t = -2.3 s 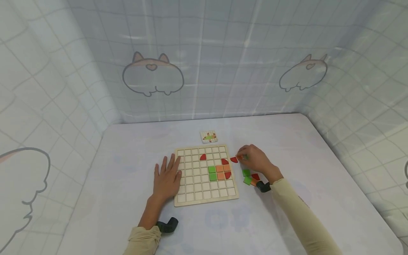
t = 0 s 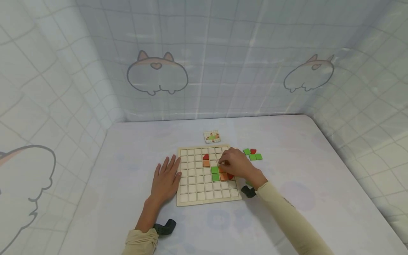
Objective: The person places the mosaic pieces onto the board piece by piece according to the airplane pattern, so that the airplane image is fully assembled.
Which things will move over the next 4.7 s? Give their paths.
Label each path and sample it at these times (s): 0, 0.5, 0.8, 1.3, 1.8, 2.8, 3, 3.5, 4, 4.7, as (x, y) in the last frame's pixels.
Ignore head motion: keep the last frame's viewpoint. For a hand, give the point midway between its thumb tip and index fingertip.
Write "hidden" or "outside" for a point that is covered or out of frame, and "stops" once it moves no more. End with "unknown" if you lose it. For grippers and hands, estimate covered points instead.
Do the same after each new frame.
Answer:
green square tile: (252, 157) (254, 158) (255, 159) (253, 160) (238, 159) (209, 173) stops
right hand: (214, 167) (234, 163) (245, 162) (247, 163) (232, 162) (203, 176) (202, 176) (207, 174) (229, 174) (244, 187)

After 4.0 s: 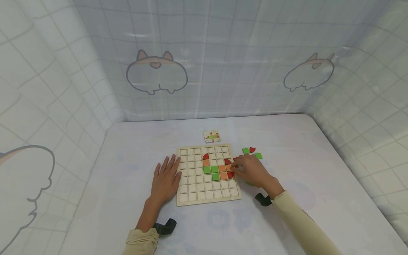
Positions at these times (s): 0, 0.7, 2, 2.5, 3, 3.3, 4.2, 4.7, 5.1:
green square tile: hidden (250, 179) (216, 174) (207, 178) stops
orange square tile: (258, 183) (258, 183) (258, 183) (258, 183) hidden hidden (257, 184) (252, 182) (227, 183)
right hand: (226, 172) (241, 184) (208, 179) (202, 183) (212, 181) (233, 181) (251, 191) (245, 186) (220, 187)

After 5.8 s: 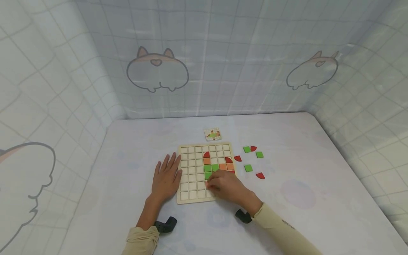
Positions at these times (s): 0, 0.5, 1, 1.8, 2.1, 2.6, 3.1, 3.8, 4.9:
red quarter-circle tile: (260, 176) (260, 176) (260, 175) (259, 174) (252, 177) (220, 187) (209, 191) stops
right hand: (202, 191) (206, 189) (232, 182) (250, 178) (243, 180) (213, 190) (201, 195) stops

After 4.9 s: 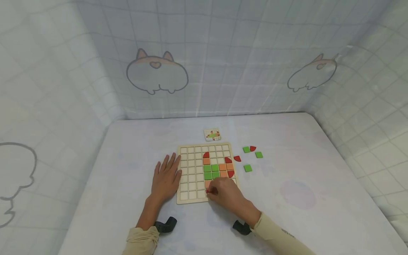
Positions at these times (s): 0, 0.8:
right hand: (203, 196) (213, 186)

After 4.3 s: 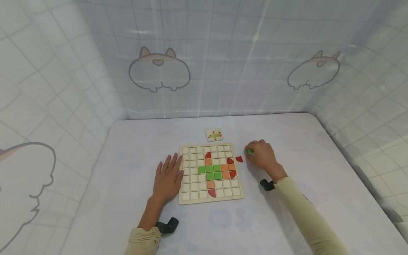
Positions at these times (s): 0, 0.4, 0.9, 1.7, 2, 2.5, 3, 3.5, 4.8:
green square tile: (249, 151) (246, 152) (218, 166) (200, 177) stops
right hand: (242, 154) (241, 155) (214, 166) (196, 181) (192, 182) (195, 182) (205, 175) (231, 162) (225, 158)

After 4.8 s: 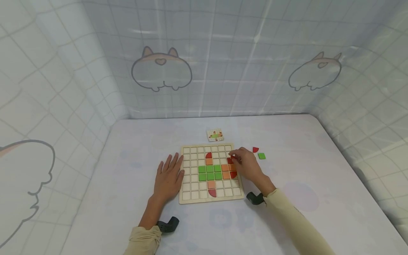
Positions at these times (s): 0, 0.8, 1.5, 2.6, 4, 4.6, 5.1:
red quarter-circle tile: (233, 156) (195, 167) (194, 170) (195, 170) (195, 170) (195, 170) hidden
green square tile: (261, 156) (261, 156) (261, 156) (261, 156) (261, 155) (215, 164) (194, 178)
right hand: (225, 158) (189, 169) (188, 172) (191, 170) (256, 157) (207, 167) (186, 181)

